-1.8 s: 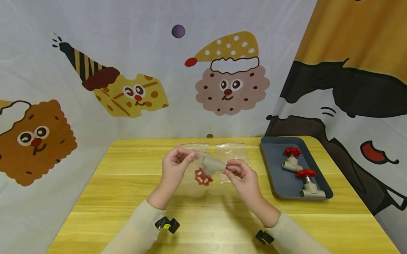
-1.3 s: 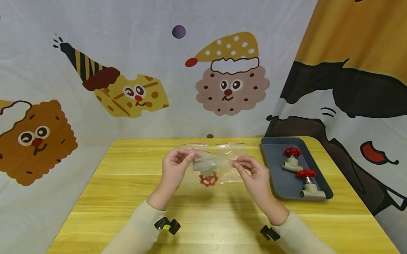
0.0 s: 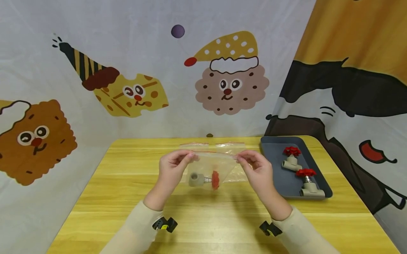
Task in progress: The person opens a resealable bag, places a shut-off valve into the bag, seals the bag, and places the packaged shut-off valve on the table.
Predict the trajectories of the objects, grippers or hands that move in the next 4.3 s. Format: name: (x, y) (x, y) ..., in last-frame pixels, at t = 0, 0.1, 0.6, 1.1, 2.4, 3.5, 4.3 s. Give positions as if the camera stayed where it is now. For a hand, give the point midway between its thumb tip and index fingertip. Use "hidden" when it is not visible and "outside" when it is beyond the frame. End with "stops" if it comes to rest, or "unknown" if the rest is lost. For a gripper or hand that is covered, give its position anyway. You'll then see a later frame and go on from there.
clear resealable bag: (211, 171) (211, 171) (206, 172) (204, 175) stops
left hand: (195, 155) (195, 156) (200, 157) (204, 160) (202, 159) (198, 160) (195, 159)
right hand: (240, 157) (240, 157) (229, 158) (207, 161) (208, 163) (216, 166) (221, 168)

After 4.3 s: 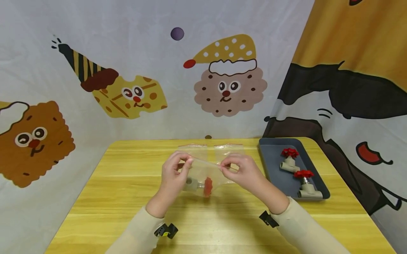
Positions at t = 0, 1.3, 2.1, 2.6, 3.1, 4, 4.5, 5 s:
clear resealable bag: (202, 176) (202, 177) (202, 177) (197, 176) (184, 173) (159, 170) (154, 169) (149, 165)
beige shut-off valve with red handwheel: (198, 186) (195, 185) (194, 185) (191, 183) (183, 181) (157, 179) (149, 178) (150, 173)
left hand: (194, 160) (189, 158) (188, 159) (185, 158) (174, 156) (145, 152) (135, 149) (136, 142)
right hand: (220, 169) (228, 171) (233, 173) (244, 168) (289, 157) (325, 177) stops

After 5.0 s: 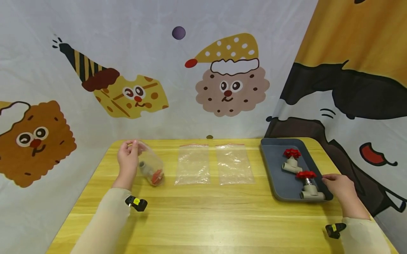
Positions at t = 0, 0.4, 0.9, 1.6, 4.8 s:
beige shut-off valve with red handwheel: (151, 174) (152, 173) (152, 172) (153, 175) (143, 171)
left hand: (137, 142) (135, 146) (152, 163) (151, 160) (179, 161)

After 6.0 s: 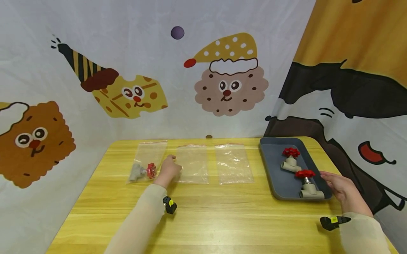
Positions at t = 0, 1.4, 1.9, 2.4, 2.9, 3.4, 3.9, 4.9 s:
clear resealable bag: (191, 164) (187, 168) (186, 169) (187, 169) (191, 171) (195, 172) (199, 175) (202, 181)
left hand: (177, 164) (180, 152) (181, 150) (182, 151) (185, 152) (192, 156) (196, 160) (204, 169)

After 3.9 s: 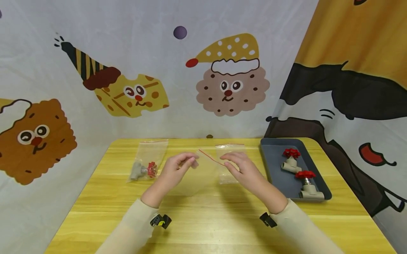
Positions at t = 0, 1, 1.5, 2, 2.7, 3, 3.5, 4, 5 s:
clear resealable bag: (200, 174) (202, 180) (203, 183) (203, 183) (203, 183) (202, 181) (197, 174) (199, 170) (196, 174)
left hand: (198, 159) (204, 169) (208, 170) (206, 170) (201, 174) (204, 170) (200, 175) (207, 161) (205, 158)
right hand: (223, 162) (217, 171) (215, 175) (213, 173) (220, 170) (216, 174) (221, 174) (225, 170) (209, 177)

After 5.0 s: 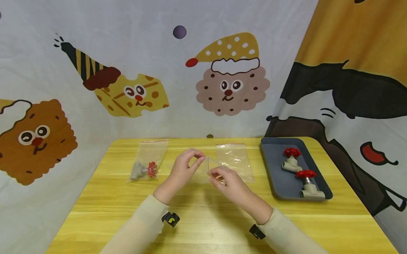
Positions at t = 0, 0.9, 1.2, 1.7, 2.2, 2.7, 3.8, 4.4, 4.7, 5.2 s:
beige shut-off valve with red handwheel: (310, 186) (310, 186) (310, 186) (310, 186) (310, 186) (310, 186) hidden (302, 185) stops
right hand: (209, 177) (210, 178) (207, 179) (220, 172) (262, 164) (301, 165) unknown

